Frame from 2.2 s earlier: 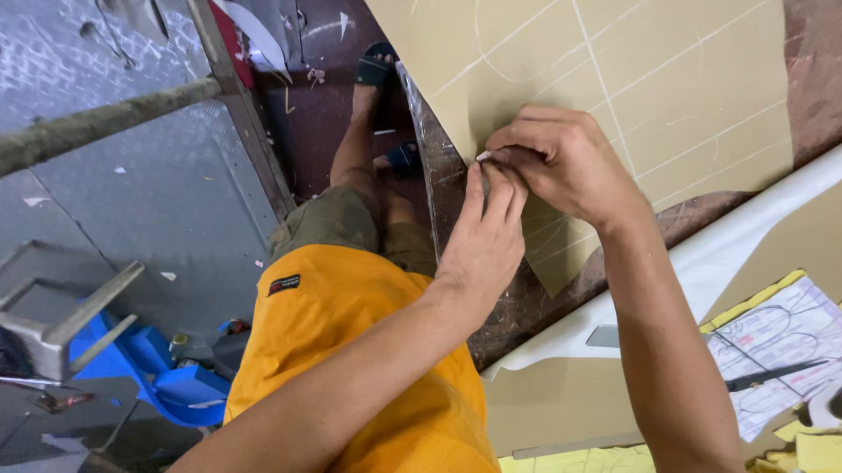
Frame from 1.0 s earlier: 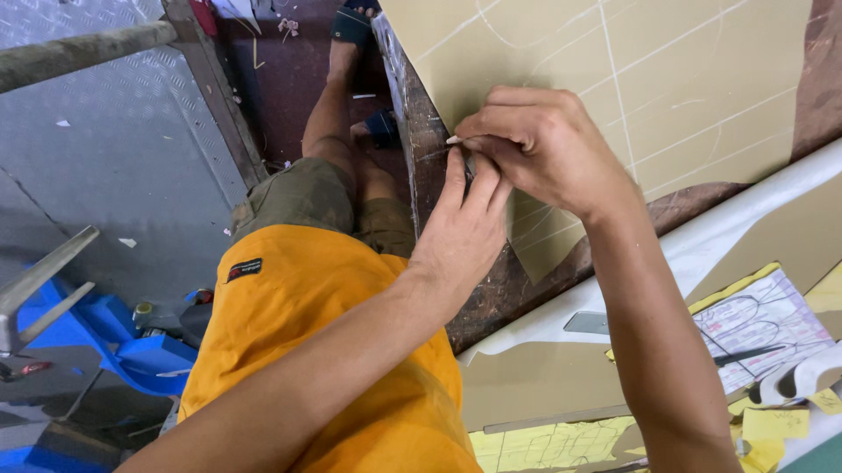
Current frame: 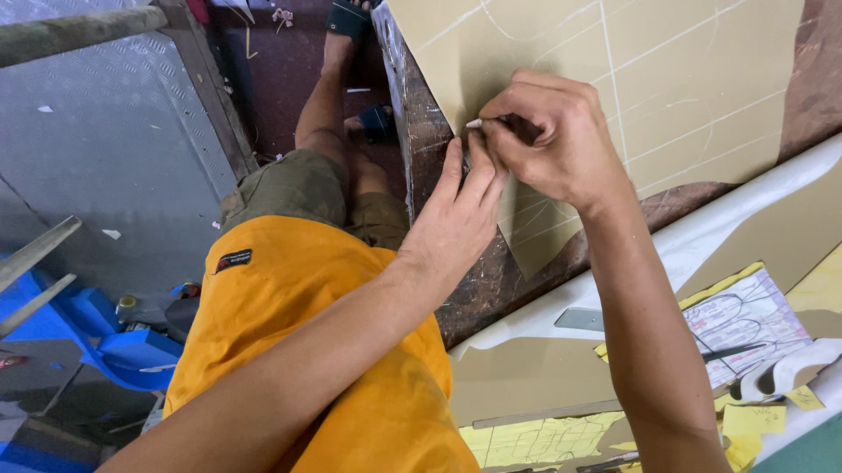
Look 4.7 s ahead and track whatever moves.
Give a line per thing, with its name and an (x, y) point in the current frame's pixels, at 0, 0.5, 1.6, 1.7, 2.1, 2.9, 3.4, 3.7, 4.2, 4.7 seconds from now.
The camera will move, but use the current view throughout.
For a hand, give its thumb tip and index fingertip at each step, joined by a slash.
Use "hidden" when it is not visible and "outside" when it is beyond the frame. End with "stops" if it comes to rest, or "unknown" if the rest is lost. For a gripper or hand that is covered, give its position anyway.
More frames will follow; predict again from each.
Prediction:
white chalk stick: (476, 124) (498, 121) (543, 119) (538, 122) (534, 122) (617, 140) (532, 325) (482, 345) (506, 296) (458, 225)
small white triangular template: (468, 147) (496, 132) (499, 129) (500, 130) (499, 132) (501, 131) (508, 155) (453, 139) outside outside
tan sheet with chalk lines: (609, 63) (609, 63) (609, 63) (609, 63) (609, 63) (609, 63) (609, 63) (609, 63) (610, 34) outside
left hand: (466, 218)/(476, 167) (469, 205)/(480, 148) (473, 207)/(486, 148) (473, 206)/(485, 146) (470, 206)/(484, 147) (479, 203)/(487, 153) (486, 169)/(515, 123) (455, 134)/(455, 122) outside outside
right hand: (490, 122)/(488, 116) (520, 123)/(516, 116) (558, 125)/(558, 122) (550, 129)/(551, 119) (547, 125)/(551, 116) (640, 145)/(628, 139) (545, 305)/(540, 297) (507, 335)/(518, 312) (536, 276)/(528, 261) (500, 206)/(507, 181)

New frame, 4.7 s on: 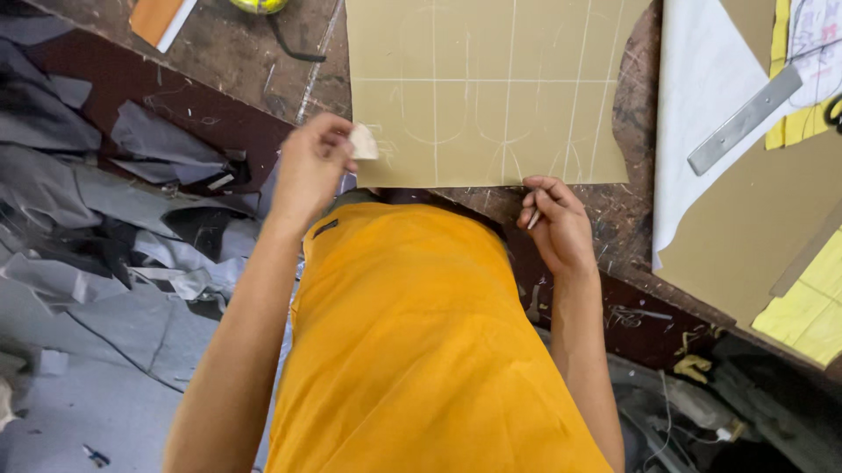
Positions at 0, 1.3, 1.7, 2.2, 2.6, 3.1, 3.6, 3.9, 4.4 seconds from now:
white chalk stick: (534, 218) hidden hidden hidden hidden hidden hidden (505, 187) (487, 174)
small white triangular template: (362, 143) (438, 159) stops
tan sheet with chalk lines: (480, 72) (482, 118) stops
left hand: (349, 145)/(354, 132) (422, 169)/(432, 145) stops
right hand: (540, 189)/(529, 178) (447, 172)/(449, 151) (446, 174)/(448, 154) (450, 169)/(447, 153) (450, 170)/(445, 150) (449, 171)/(444, 151) (448, 171)/(446, 154) (502, 168)/(496, 145) (490, 144)/(489, 154)

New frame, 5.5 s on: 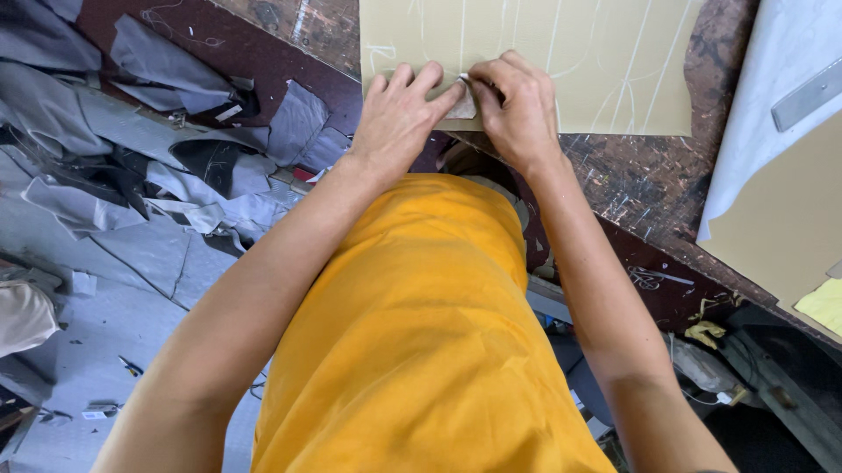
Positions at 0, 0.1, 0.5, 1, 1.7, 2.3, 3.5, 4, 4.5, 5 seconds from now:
white chalk stick: (466, 79) (465, 80) (474, 93) (481, 117) (477, 95) (470, 87) (484, 126) (507, 75) (480, 83) (491, 68)
tan sheet with chalk lines: (524, 39) (524, 39) (524, 39) (524, 39) (524, 39) (524, 39) (524, 39) (524, 39) outside outside
left hand: (430, 115)/(460, 86) (430, 115)/(460, 85) (433, 113)/(459, 84) (433, 112)/(461, 82) (435, 111)/(460, 80) (433, 111)/(457, 83) (434, 111)/(460, 82) (438, 112)/(458, 80) (459, 126)/(456, 89) (496, 131)/(465, 104)
right hand: (476, 82)/(474, 75) (475, 84)/(474, 77) (486, 102)/(483, 97) (495, 127)/(489, 122) (488, 106)/(487, 93) (481, 94)/(481, 87) (496, 136)/(495, 133) (517, 97)/(500, 81) (473, 110)/(465, 84) (496, 100)/(481, 76)

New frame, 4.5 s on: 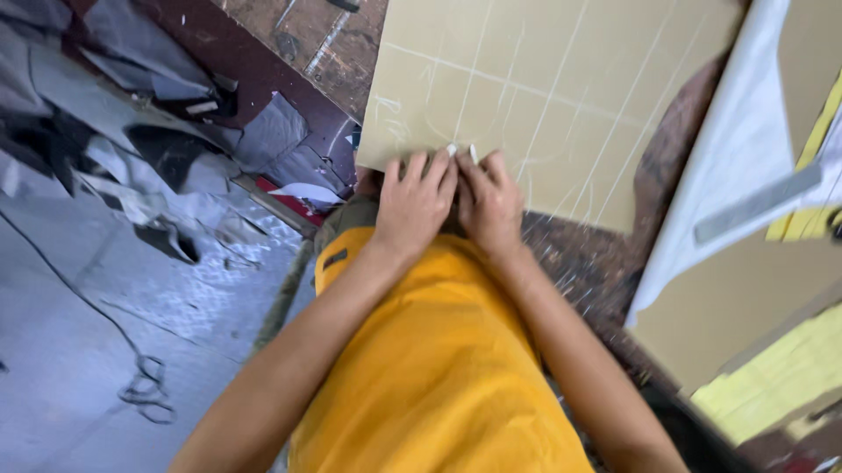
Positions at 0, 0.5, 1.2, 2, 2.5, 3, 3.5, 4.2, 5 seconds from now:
white chalk stick: (472, 154) (484, 143) (422, 168) outside outside outside (580, 55) (435, 159) (426, 176)
small white triangular template: (451, 152) (452, 153) (440, 165) (450, 158) (450, 159) (452, 158) (455, 154) (444, 159) (446, 160)
tan sheet with chalk lines: (526, 89) (527, 97) (483, 96) (514, 77) (514, 76) (519, 80) (520, 66) stops
left hand: (447, 186)/(450, 154) (478, 197)/(455, 167) (485, 210)/(462, 193) (481, 202)/(454, 169) (479, 201)/(452, 167) (481, 204)/(455, 170) stops
right hand: (461, 175)/(460, 152) (483, 171)/(475, 148) (429, 158)/(416, 159) outside outside outside outside (445, 149)/(431, 151) (431, 168)/(426, 169)

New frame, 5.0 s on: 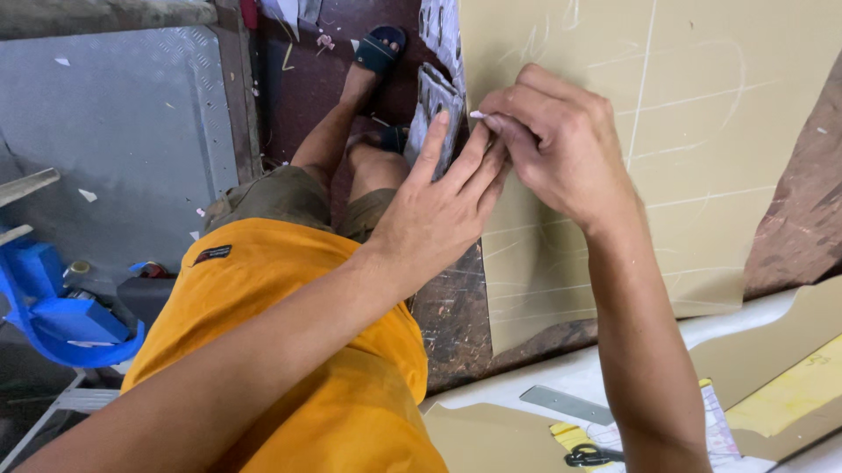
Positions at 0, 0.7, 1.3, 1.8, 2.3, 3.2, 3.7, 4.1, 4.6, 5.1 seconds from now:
white chalk stick: (479, 114) (499, 114) (506, 101) (496, 112) (514, 117) (627, 99) (570, 110) (644, 261) (614, 231) (581, 198)
small white triangular template: (503, 127) (501, 129) (516, 132) (500, 128) (509, 132) (519, 123) (515, 139) (624, 208) (630, 325) (705, 288)
tan sheet with chalk lines: (638, 138) (638, 138) (638, 138) (638, 138) (638, 138) (638, 138) (638, 138) (638, 138) (638, 138) (641, 189)
left hand: (474, 210)/(495, 158) (473, 209)/(493, 157) (474, 203)/(496, 149) (472, 210)/(495, 157) (475, 206)/(495, 153) (473, 202)/(503, 147) (426, 198)/(497, 166) (260, 124)/(303, 41) (402, 25)/outside (560, 96)/(620, 129)
right hand: (493, 115)/(490, 108) (518, 116)/(512, 102) (522, 94)/(519, 90) (513, 113)/(510, 104) (537, 124)/(534, 118) (644, 112)/(645, 109) (516, 164)/(555, 123) (631, 233)/(629, 225) (619, 341)/(613, 340) (559, 214)/(594, 205)

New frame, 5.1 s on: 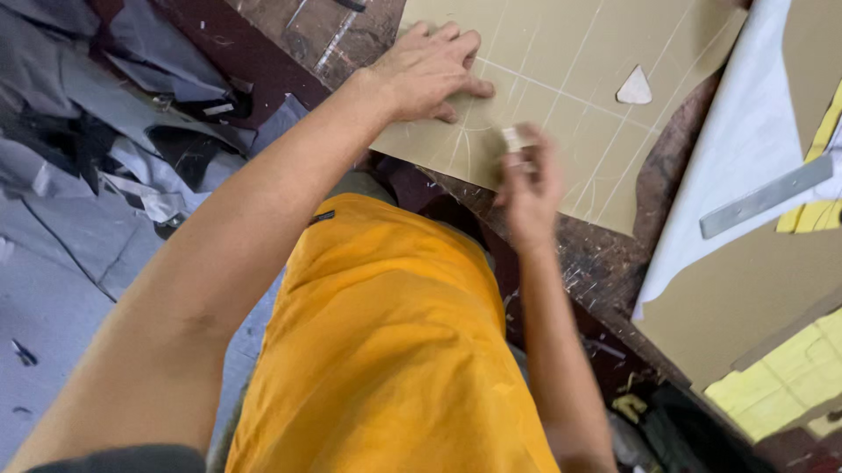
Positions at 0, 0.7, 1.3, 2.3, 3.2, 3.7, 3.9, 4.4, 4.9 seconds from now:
white chalk stick: (513, 141) (464, 125) (460, 129) (431, 165) (450, 140) (433, 162) (453, 166) (544, 266) hidden
tan sheet with chalk lines: (546, 85) (528, 115) stops
right hand: (513, 161)/(525, 133) (465, 141)/(468, 129) (464, 142)/(465, 132) (441, 163)/(439, 156) (457, 147)/(456, 141) (437, 165)/(437, 159) (464, 172)/(464, 167) (581, 239)/(572, 233) (623, 143)/(663, 117)

